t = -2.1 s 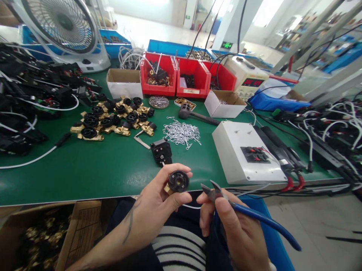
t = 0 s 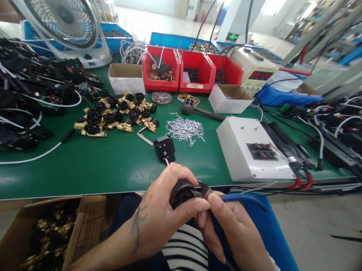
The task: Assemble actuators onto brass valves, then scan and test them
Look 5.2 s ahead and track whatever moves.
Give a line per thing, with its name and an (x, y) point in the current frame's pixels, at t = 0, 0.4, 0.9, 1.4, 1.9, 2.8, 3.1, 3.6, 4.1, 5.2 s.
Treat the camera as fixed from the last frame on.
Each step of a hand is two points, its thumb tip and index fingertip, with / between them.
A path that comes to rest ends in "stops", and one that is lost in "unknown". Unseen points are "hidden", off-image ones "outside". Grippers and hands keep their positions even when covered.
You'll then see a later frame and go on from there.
brass valve with black collar: (182, 192) (180, 188) (179, 180) (188, 180) (183, 179) (180, 186) (178, 187) (177, 191) (177, 194) (184, 180)
blue-handled cutting pliers: (216, 203) (216, 202) (228, 198) (223, 199) (217, 200) (213, 203) (213, 202) (212, 202) (210, 202) (204, 163)
left hand: (206, 198)/(195, 185) (204, 192)/(193, 183) (198, 190)/(184, 169) (199, 182)/(196, 166) (199, 190)/(194, 161) (205, 196)/(189, 171) (204, 197)/(189, 173) (204, 199)/(190, 180) (202, 199)/(192, 185) (203, 189)/(195, 174)
right hand: (206, 189)/(199, 226) (205, 186)/(196, 222) (224, 176)/(209, 209) (218, 180)/(204, 217) (207, 184)/(199, 222) (205, 189)/(193, 226) (203, 187)/(192, 223) (203, 189)/(195, 229) (200, 188)/(192, 232) (197, 181)/(191, 179)

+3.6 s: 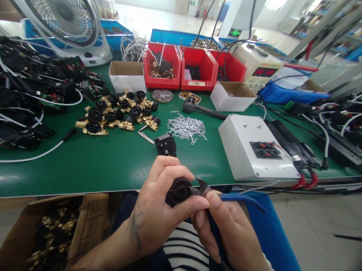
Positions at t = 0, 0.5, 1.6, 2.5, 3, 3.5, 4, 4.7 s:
brass valve with black collar: (179, 190) (179, 193) (186, 179) (196, 185) (188, 187) (194, 188) (195, 189) (200, 183)
black actuator with white cable: (166, 146) (166, 146) (166, 146) (167, 149) (183, 153) (190, 159) (192, 160) (194, 156)
blue-handled cutting pliers: (215, 202) (213, 201) (206, 162) stops
left hand: (206, 199)/(192, 179) (204, 198)/(194, 184) (205, 188)/(198, 173) (172, 144)/(166, 144) (172, 151)/(180, 134) (190, 174)/(195, 142) (180, 171)/(193, 151) (200, 191)/(187, 146)
right hand: (206, 188)/(198, 228) (203, 187)/(195, 231) (200, 180)/(193, 178) (199, 201)/(194, 176) (197, 188)/(188, 175) (202, 186)/(196, 170) (203, 188)/(198, 171) (229, 174)/(210, 159)

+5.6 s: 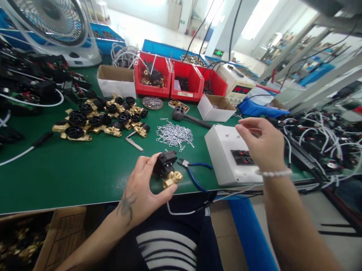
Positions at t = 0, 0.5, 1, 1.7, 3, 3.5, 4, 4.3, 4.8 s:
brass valve with black collar: (171, 178) (167, 179) (167, 178) (179, 189) (172, 182) stops
blue-handled cutting pliers: (194, 170) (194, 170) (194, 170) (194, 170) (194, 170) (199, 172) (204, 164) (190, 171) (230, 156)
silver wire retaining clip: hidden hidden hidden (175, 172) (170, 168) (168, 170) stops
left hand: (172, 182)/(164, 154) (167, 182)/(160, 155) (166, 182)/(158, 155) (178, 193)/(168, 156) (172, 187)/(166, 153) stops
right hand: (230, 129)/(231, 126) (211, 132)/(209, 128) unknown

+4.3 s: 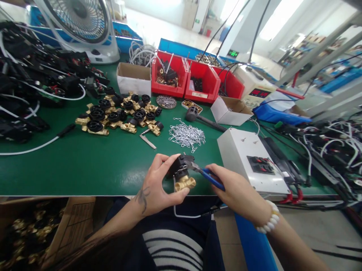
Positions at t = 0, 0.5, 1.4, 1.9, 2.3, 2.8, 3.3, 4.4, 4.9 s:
brass valve with black collar: (184, 181) (186, 183) (186, 183) (185, 184) (186, 184) (185, 183) (193, 189) (188, 180) (191, 183)
blue-handled cutting pliers: (206, 174) (254, 163) (232, 172) (217, 170) (228, 166) (204, 173) hidden (205, 175) (205, 175)
black rubber mallet: (200, 118) (200, 118) (200, 118) (200, 118) (200, 118) (200, 118) (200, 118) (205, 89) (215, 173)
left hand: (186, 187)/(181, 156) (186, 189)/(183, 155) (186, 188)/(183, 156) (185, 189)/(183, 157) (186, 188)/(184, 157) (184, 187)/(179, 156) (190, 191)/(186, 173) (185, 184)/(180, 172) (190, 185)/(184, 173)
right hand: (217, 174)/(213, 167) (227, 165)/(228, 162) (229, 166)/(230, 162) (223, 168)/(221, 166) (224, 168)/(220, 166) (202, 180)/(211, 172) (197, 174)/(190, 175) (210, 108)/(212, 112) (241, 189)/(247, 215)

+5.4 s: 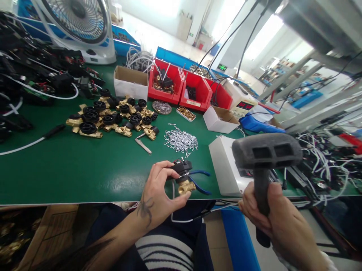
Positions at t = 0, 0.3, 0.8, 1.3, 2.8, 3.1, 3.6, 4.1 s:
black rubber mallet: (265, 167) (256, 168) (202, 181) (247, 173) (207, 175) (225, 173) (214, 176) (201, 179)
right hand: (247, 181)/(238, 210) (242, 182)/(237, 210) (228, 187)/(231, 215) (236, 182)/(231, 210) (226, 183)/(227, 213) (226, 182)/(225, 211) (220, 185)/(226, 214) (221, 185)/(226, 214)

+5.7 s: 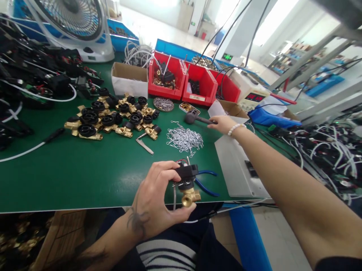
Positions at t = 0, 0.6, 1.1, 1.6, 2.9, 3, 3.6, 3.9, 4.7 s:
brass valve with black collar: (189, 196) (209, 208) (216, 209) (214, 205) (226, 227) (226, 228) hidden hidden (226, 217)
black actuator with white cable: (186, 172) (205, 178) (213, 178) (208, 174) (220, 193) (221, 193) (221, 196) (222, 197) (215, 181)
black rubber mallet: (197, 119) (204, 122) stops
silver wire retaining clip: (187, 184) (207, 192) (208, 192) (209, 191) hidden hidden hidden hidden (218, 199)
left hand: (188, 198)/(181, 180) (212, 212)/(204, 191) (204, 191)/(211, 194) (203, 167)/(206, 168) (238, 206)/(219, 176) (238, 207)/(219, 176) (243, 217)/(219, 177) (243, 219)/(217, 176) (215, 175)/(214, 173)
right hand: (203, 122)/(211, 125) (213, 194)/(204, 159) (219, 188)/(215, 168) (245, 139)/(248, 122) (242, 139)/(239, 143) (242, 140)/(239, 143) (242, 141)/(240, 143) (242, 140)/(239, 142) (240, 142)/(239, 143)

